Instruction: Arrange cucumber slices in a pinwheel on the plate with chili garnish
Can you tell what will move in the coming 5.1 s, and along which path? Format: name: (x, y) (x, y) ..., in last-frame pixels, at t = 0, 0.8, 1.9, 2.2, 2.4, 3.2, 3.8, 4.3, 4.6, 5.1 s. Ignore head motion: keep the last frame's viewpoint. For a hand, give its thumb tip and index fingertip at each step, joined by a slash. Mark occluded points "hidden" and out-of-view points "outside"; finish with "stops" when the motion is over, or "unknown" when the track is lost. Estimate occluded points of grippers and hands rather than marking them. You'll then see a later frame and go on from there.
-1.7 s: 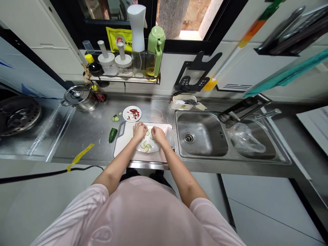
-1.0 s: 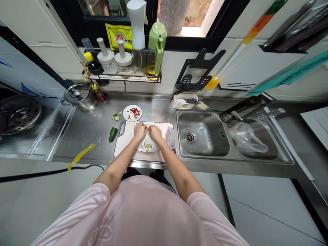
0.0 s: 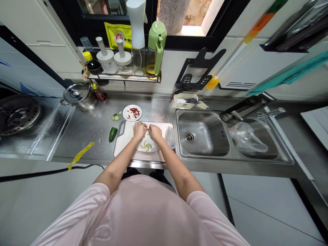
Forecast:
small red chili piece: hidden hidden hidden hidden hidden (134, 108) (147, 117) (152, 124) (151, 124) (152, 133)
left hand: (146, 128)/(147, 128) (146, 128)/(146, 128) (127, 114)/(127, 112) (127, 111)/(128, 110) (128, 111)/(129, 111) (134, 109)/(134, 109) (147, 118)/(145, 118) (151, 126)/(150, 125) (151, 125)/(150, 124) (152, 134)/(151, 132)
right hand: (150, 128)/(150, 128) (150, 129)/(149, 129) (159, 135)/(158, 132) (159, 135)/(158, 132) (159, 135)/(159, 132) (157, 133)/(156, 131) (155, 122)/(153, 121) (154, 125)/(152, 126) (154, 126)/(152, 126) (158, 135)/(157, 137)

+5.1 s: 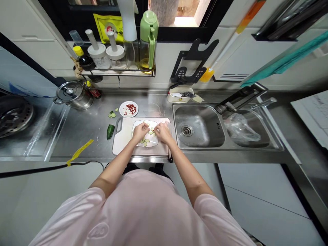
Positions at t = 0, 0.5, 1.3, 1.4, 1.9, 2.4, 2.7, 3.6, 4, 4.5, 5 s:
left hand: (149, 129)/(149, 127) (152, 132)/(152, 131) (152, 131)/(152, 131) (152, 131)/(152, 131) (152, 131)/(152, 131) (151, 131)/(152, 130) (149, 127)/(149, 127) (126, 109)/(127, 109) stops
right hand: (155, 130)/(154, 131) (155, 131)/(155, 133) (155, 130)/(155, 131) (155, 130)/(155, 131) (155, 131)/(155, 131) (155, 131)/(155, 131) (158, 129)/(157, 129) (162, 135)/(161, 137) (164, 136)/(163, 138) (163, 135)/(161, 137) (158, 130)/(157, 132)

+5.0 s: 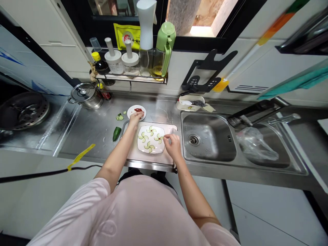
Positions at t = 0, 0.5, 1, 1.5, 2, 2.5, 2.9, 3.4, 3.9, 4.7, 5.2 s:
small red chili piece: (141, 115) (149, 121) (152, 130) (151, 132) (145, 139) (147, 144) (149, 146) stops
right hand: (165, 137)/(164, 139) (158, 129)/(156, 131) (154, 131)/(153, 133) (154, 133)/(153, 136) (153, 142)/(153, 143) (151, 146)/(151, 147) (150, 146)/(151, 148) (151, 146)/(151, 147) (152, 145)/(152, 146) (158, 143)/(158, 144) (162, 144)/(161, 145)

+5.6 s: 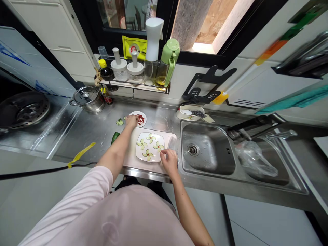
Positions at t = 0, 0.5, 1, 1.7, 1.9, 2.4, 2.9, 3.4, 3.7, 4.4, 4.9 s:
small red chili piece: hidden hidden (136, 119) (143, 127) (147, 134) (148, 137) (146, 138) (145, 140) (144, 141) (143, 143) (141, 142)
left hand: (137, 120)/(139, 120) (136, 119)/(137, 120) (136, 120)/(138, 121) (142, 128)/(143, 128) (145, 135)/(147, 135) (145, 139)/(146, 138) (144, 140)/(145, 138) (143, 140)/(143, 141) (142, 141)/(142, 142) (136, 141)/(136, 138) (140, 142)/(137, 137)
right hand: (162, 153)/(161, 154) (161, 153)/(160, 154) (162, 153)/(161, 155) (157, 145)/(155, 146) (153, 141)/(152, 142) (149, 138)/(149, 140) (148, 140)/(147, 141) (147, 140)/(146, 141) (147, 142)/(146, 142) (145, 143)/(144, 144) (143, 143)/(144, 145)

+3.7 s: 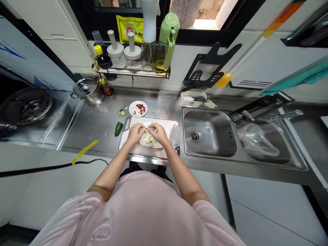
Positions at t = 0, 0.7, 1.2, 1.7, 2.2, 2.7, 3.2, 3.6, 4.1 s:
left hand: (145, 128)/(145, 129) (139, 129)/(139, 127) (143, 131)/(140, 126) (143, 132)/(140, 126) (143, 132)/(140, 126) (143, 132)/(140, 126) (142, 131)/(139, 126) (139, 132)/(136, 128) (142, 141)/(141, 136)
right hand: (149, 129)/(149, 130) (148, 131)/(147, 132) (146, 131)/(147, 133) (147, 131)/(147, 132) (147, 131)/(147, 132) (147, 131)/(147, 132) (148, 131)/(147, 132) (161, 131)/(160, 130) (161, 146)/(164, 142)

